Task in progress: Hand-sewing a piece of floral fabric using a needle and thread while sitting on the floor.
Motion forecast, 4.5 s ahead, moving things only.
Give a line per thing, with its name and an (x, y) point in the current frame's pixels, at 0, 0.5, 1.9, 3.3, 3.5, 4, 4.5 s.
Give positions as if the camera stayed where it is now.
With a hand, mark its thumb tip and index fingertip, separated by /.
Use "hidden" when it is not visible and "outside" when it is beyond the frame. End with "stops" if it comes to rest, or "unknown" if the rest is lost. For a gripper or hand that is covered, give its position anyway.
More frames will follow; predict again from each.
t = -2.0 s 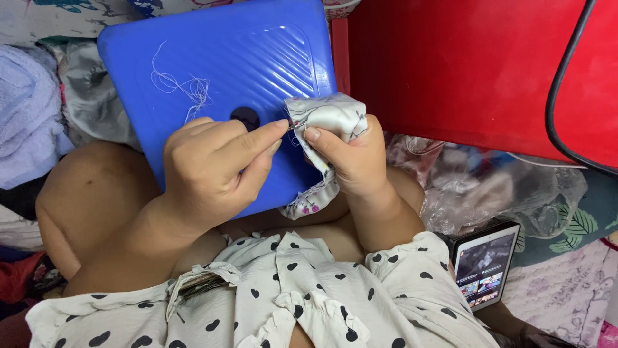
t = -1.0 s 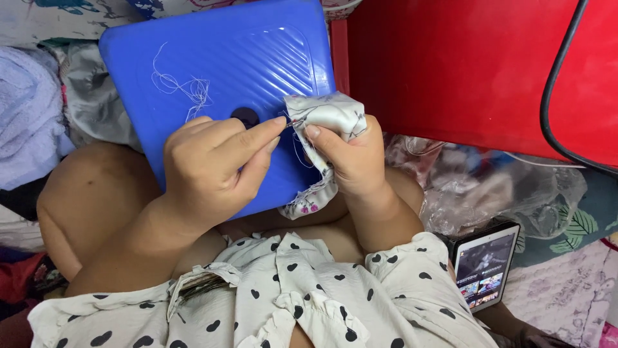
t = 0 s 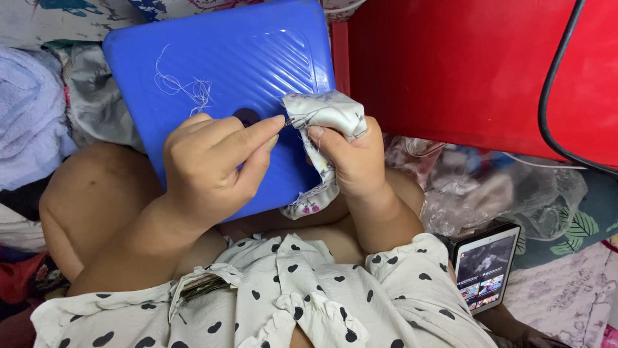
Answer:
left hand: (267, 134)/(279, 122) (266, 133)/(280, 123) (262, 131)/(276, 121) (268, 128)/(288, 114) (261, 125)/(281, 111) (267, 125)/(289, 116) (269, 129)/(293, 118)
right hand: (318, 134)/(311, 119) (316, 135)/(307, 120) (304, 124)/(311, 144) (299, 128)/(292, 124) (303, 122)/(299, 132) (308, 122)/(301, 124) (308, 123)/(301, 127)

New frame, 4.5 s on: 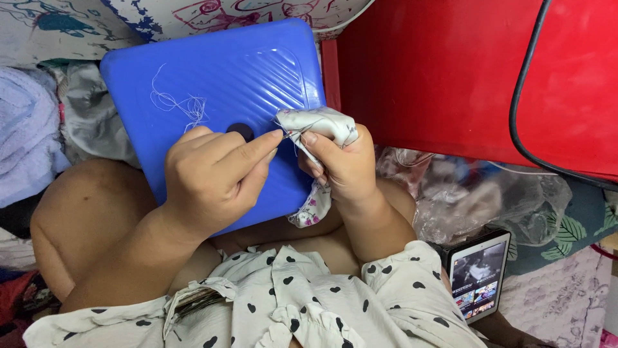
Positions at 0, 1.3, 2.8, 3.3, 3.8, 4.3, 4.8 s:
cream-handled seam ripper: (286, 134) (285, 135) (284, 133) (273, 135) (275, 130) (281, 130) (161, 115)
left hand: (263, 139)/(286, 129) (264, 146)/(278, 136) (263, 143)/(275, 133) (256, 147)/(263, 136) (255, 144)/(266, 131) (261, 143)/(273, 131) (159, 120)/(156, 96)
right hand: (301, 133)/(294, 137) (309, 138)/(297, 127) (306, 137)/(297, 126) (302, 140)/(293, 132) (308, 134)/(293, 123) (306, 137)/(297, 124) (290, 141)/(287, 134)

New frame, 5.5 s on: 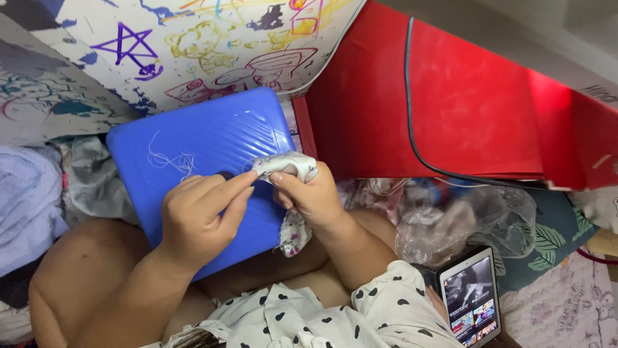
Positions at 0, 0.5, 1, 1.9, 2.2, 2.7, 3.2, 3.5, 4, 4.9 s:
cream-handled seam ripper: (259, 175) (256, 170) (257, 170) (256, 174) (257, 173) (259, 174) (259, 173) (140, 189) (259, 171) (253, 174)
left hand: (248, 183)/(259, 172) (243, 178)/(258, 165) (241, 179)/(255, 167) (241, 181)/(256, 171) (241, 179)/(258, 169) (243, 179)/(260, 172) (245, 185)/(252, 175) (145, 192)/(133, 178) (244, 186)/(253, 174) (239, 185)/(245, 175)
right hand: (271, 169)/(271, 187) (272, 170)/(278, 197) (279, 175)/(274, 169) (274, 173)/(275, 200) (282, 174)/(276, 166) (281, 173)/(270, 170) (278, 178)/(269, 169) (280, 176)/(273, 169) (284, 176)/(279, 175) (290, 179)/(278, 165)

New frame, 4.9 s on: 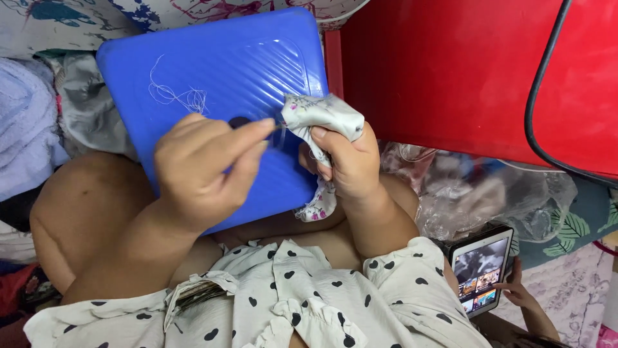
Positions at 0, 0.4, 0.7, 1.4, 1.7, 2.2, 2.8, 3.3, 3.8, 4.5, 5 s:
white floral fabric: (320, 118) (320, 117) (320, 117) (320, 117) (320, 117) (320, 117) (320, 117) (319, 117) (319, 121) (319, 119) (299, 147)
cream-handled seam ripper: (278, 126) (281, 122) (283, 121) (283, 123) (288, 131) (279, 121) (280, 121) (280, 122) (173, 115) (179, 97) (232, 125)
left hand: (260, 137)/(269, 125) (259, 134)/(273, 124) (263, 134)/(275, 123) (262, 136)/(274, 125) (270, 140)/(282, 134) (262, 136)/(270, 124) (262, 136)/(272, 125) (264, 138)/(272, 126) (175, 120)/(172, 106) (200, 90)/(191, 58) (240, 112)/(244, 114)
right hand: (318, 135)/(306, 116) (318, 135)/(305, 118) (317, 136)/(305, 118) (311, 134)/(306, 123) (312, 133)/(306, 123) (313, 132)/(307, 122) (312, 133)/(306, 122) (310, 133)/(303, 120) (308, 131)/(295, 119) (315, 127)/(300, 111) (287, 128)/(280, 138)

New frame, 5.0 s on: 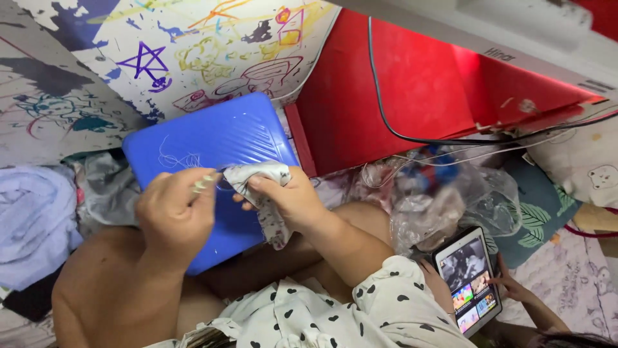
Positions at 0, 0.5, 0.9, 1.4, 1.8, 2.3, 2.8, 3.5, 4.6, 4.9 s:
white floral fabric: (261, 191) (291, 169) (306, 169) (362, 183) (344, 189) (261, 185) (257, 182) (260, 176) (272, 159) (274, 160)
cream-handled seam ripper: (204, 183) (168, 157) (158, 156) (154, 160) (153, 159) (200, 184) (193, 189) (202, 185) (219, 183) (248, 171)
left hand: (210, 172)/(212, 173) (168, 158)/(162, 160) (155, 155)/(146, 171) (161, 152)/(151, 168) (155, 159)/(154, 142) (242, 187)/(236, 194) (231, 177)/(229, 180) (228, 172)/(224, 184) (231, 180)/(230, 151) (237, 184)/(247, 168)
right hand: (249, 178)/(245, 187) (289, 171)/(278, 164) (322, 167)/(298, 156) (385, 196)/(367, 184) (356, 184)/(342, 172) (267, 184)/(263, 186) (247, 195)/(257, 197) (251, 187)/(264, 194) (258, 166)/(266, 176) (263, 168)/(272, 184)

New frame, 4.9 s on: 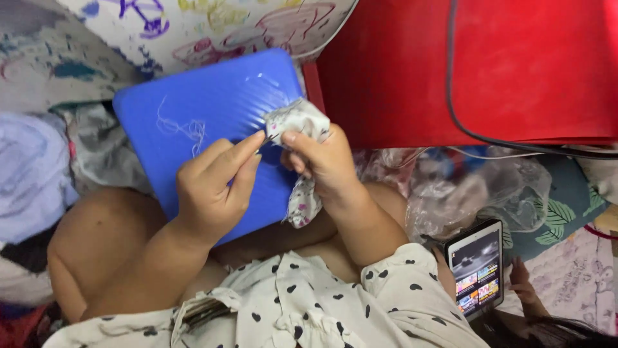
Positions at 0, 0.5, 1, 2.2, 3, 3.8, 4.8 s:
white floral fabric: (297, 126) (296, 128) (297, 129) (298, 131) (299, 131) (292, 149) (283, 157)
cream-handled seam ripper: (268, 137) (265, 140) (266, 139) (265, 138) (264, 138) (256, 142) (202, 151)
left hand: (256, 151)/(268, 134) (243, 150)/(264, 138) (245, 150)/(264, 136) (244, 158)/(257, 140) (240, 157)/(255, 139) (242, 157)/(247, 143) (228, 139)/(217, 147)
right hand: (284, 134)/(293, 153) (288, 139)/(288, 151) (285, 140)/(286, 154) (300, 144)/(286, 131) (291, 142)/(286, 131) (279, 161)/(272, 146) (281, 167)/(267, 153)

